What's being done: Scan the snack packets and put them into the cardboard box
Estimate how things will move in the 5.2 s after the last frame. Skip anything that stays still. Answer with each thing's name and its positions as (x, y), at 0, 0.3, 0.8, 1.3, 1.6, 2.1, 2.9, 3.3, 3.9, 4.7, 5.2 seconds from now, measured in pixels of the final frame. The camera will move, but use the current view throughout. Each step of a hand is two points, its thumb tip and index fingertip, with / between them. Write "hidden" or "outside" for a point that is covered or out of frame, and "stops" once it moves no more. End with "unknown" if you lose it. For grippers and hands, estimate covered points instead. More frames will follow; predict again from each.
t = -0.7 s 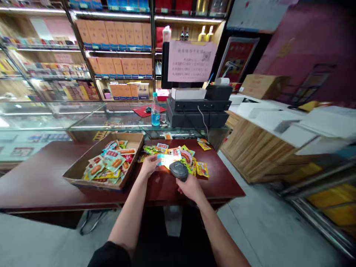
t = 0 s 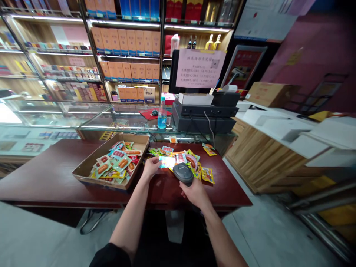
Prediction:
gray handheld barcode scanner: (183, 174) (185, 175) (176, 170) (188, 171) (197, 173) (192, 174) (183, 173) (184, 173) (184, 173) (185, 174) (182, 171)
light blue sausage snack packet: (167, 162) (168, 160) (120, 148) (103, 163) stops
light blue sausage snack packet: hidden hidden hidden hidden (182, 157) (175, 156) (166, 159) (166, 161) (168, 161) (167, 162) (129, 144)
left hand: (166, 162)/(164, 160) (168, 160)/(165, 159) (121, 146)/(116, 143) (166, 157)/(167, 154) (185, 165)/(183, 154) (175, 157)/(175, 155) (167, 158)/(166, 156) (170, 163)/(168, 157) (167, 162)/(166, 160) (169, 163)/(167, 160) (131, 144)/(126, 141)
right hand: (181, 182)/(181, 187) (183, 183)/(182, 185) (172, 179)/(174, 179) (184, 178)/(184, 179) (194, 179)/(194, 179) (189, 181)/(189, 179) (181, 180)/(180, 175) (182, 180)/(180, 175) (182, 180)/(180, 175) (184, 181)/(181, 176) (178, 177)/(179, 180)

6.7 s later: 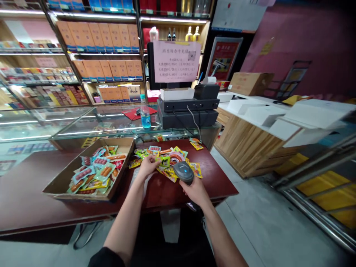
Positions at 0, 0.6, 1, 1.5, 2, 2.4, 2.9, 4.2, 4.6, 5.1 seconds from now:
gray handheld barcode scanner: (184, 172) (163, 173) (164, 173) (160, 169) (180, 169) (188, 170) (181, 170) (164, 173) (157, 171) (186, 171)
lime green snack packet: (163, 160) (147, 156) (148, 157) (95, 156) hidden hidden hidden hidden hidden hidden
large red and pink sausage packet: (177, 157) (177, 157) (177, 157) (177, 157) (177, 157) (174, 156) (155, 155) (141, 154) (85, 166) (86, 166)
left hand: (164, 161)/(157, 162) (144, 157)/(143, 157) (145, 157)/(144, 157) (96, 152)/(94, 151) (158, 162)/(161, 158) (166, 167)/(172, 157) (156, 156)/(155, 154) (136, 156)/(133, 156) (96, 157)/(94, 154) (177, 162)/(173, 154)
right hand: (180, 180)/(179, 175) (162, 181)/(161, 176) (162, 181)/(161, 176) (158, 176)/(158, 172) (176, 177)/(176, 173) (185, 177)/(184, 172) (178, 178)/(177, 173) (162, 180)/(161, 175) (156, 179)/(156, 175) (184, 178)/(182, 174)

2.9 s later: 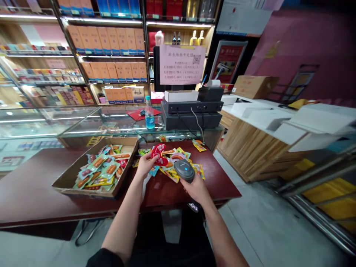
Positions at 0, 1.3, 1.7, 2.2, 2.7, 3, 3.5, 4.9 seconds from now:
gray handheld barcode scanner: (184, 171) (167, 172) (161, 170) (189, 171) (194, 173) (181, 172) (165, 173) (166, 172)
large red and pink sausage packet: (159, 155) (146, 154) (91, 163) stops
large red and pink sausage packet: (179, 157) (179, 157) (179, 157) (178, 158) (173, 155) (160, 156) (149, 158) (150, 159)
left hand: (160, 156)/(158, 154) (141, 155)/(138, 155) (104, 154)/(101, 152) (180, 162)/(176, 155) (180, 160)/(175, 152) (162, 159)/(158, 155) (149, 161)/(146, 159) (149, 162)/(145, 160)
right hand: (181, 178)/(180, 173) (165, 179)/(164, 174) (160, 178)/(159, 175) (187, 178)/(185, 174) (192, 180)/(190, 175) (179, 179)/(177, 174) (163, 182)/(162, 176) (165, 180)/(163, 177)

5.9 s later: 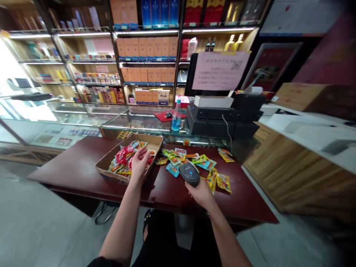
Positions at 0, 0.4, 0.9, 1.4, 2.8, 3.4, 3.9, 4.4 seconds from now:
gray handheld barcode scanner: (189, 174) (218, 179) (218, 179) (206, 177) (183, 171) (206, 172) (211, 171) (209, 170)
small yellow snack packet: hidden (196, 179) (195, 177) (177, 164) (130, 147) stops
left hand: (150, 151)/(147, 147) (192, 174)/(195, 168) (200, 177)/(188, 169) (179, 171)/(178, 163) (135, 144)/(128, 143) (187, 169)/(188, 165) (202, 186)/(198, 177) (198, 184)/(205, 178)
right hand: (187, 182)/(186, 179) (214, 186)/(213, 183) (214, 186)/(213, 182) (203, 184)/(201, 180) (181, 177)/(180, 175) (202, 180)/(201, 177) (209, 178)/(207, 175) (205, 178)/(208, 182)

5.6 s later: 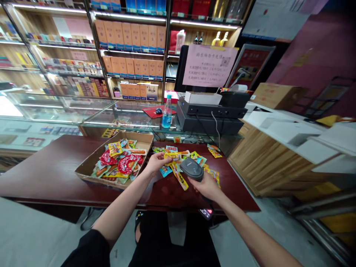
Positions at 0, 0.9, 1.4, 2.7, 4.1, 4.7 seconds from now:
gray handheld barcode scanner: (192, 169) (197, 169) (210, 172) (191, 172) (189, 171) (206, 176)
yellow sausage snack packet: (171, 156) (113, 174) stops
yellow-green snack packet: hidden hidden (179, 161) (171, 157) (116, 149) (116, 149)
left hand: (174, 160)/(170, 158) (158, 153)/(156, 154) (184, 177)/(185, 168) (173, 156)/(168, 153) (156, 148)/(152, 149) (190, 160)/(192, 154)
right hand: (188, 178)/(186, 174) (194, 177)/(193, 173) (207, 180)/(205, 177) (190, 181)/(187, 175) (187, 180)/(184, 172) (204, 185)/(202, 176)

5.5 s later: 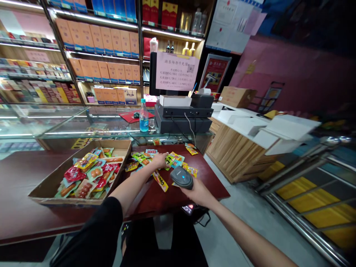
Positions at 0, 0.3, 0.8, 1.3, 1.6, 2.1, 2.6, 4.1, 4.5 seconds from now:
gray handheld barcode scanner: (182, 178) (183, 180) (170, 176) (160, 177) (161, 177) (154, 177) (167, 177) (171, 178) (158, 177)
lime green snack packet: (169, 160) (166, 159) (146, 160) (140, 166) (138, 167) (57, 162) (87, 166) hidden hidden
bright blue snack packet: hidden hidden (172, 164) (172, 164) (172, 164) (172, 164) (172, 164) (151, 159) (139, 165)
left hand: (171, 168)/(169, 155) (169, 163)/(166, 158) (148, 157)/(143, 156) (142, 165)/(137, 163) (140, 166)/(135, 163) (78, 153)/(77, 155) (136, 156)/(134, 156) (152, 159)/(146, 156) (140, 164)/(134, 162)
right hand: (181, 186)/(178, 180) (182, 189)/(178, 184) (169, 186)/(166, 178) (161, 187)/(157, 177) (160, 188)/(156, 177) (154, 186)/(151, 180) (167, 186)/(164, 178) (171, 187)/(168, 177) (158, 187)/(155, 180)

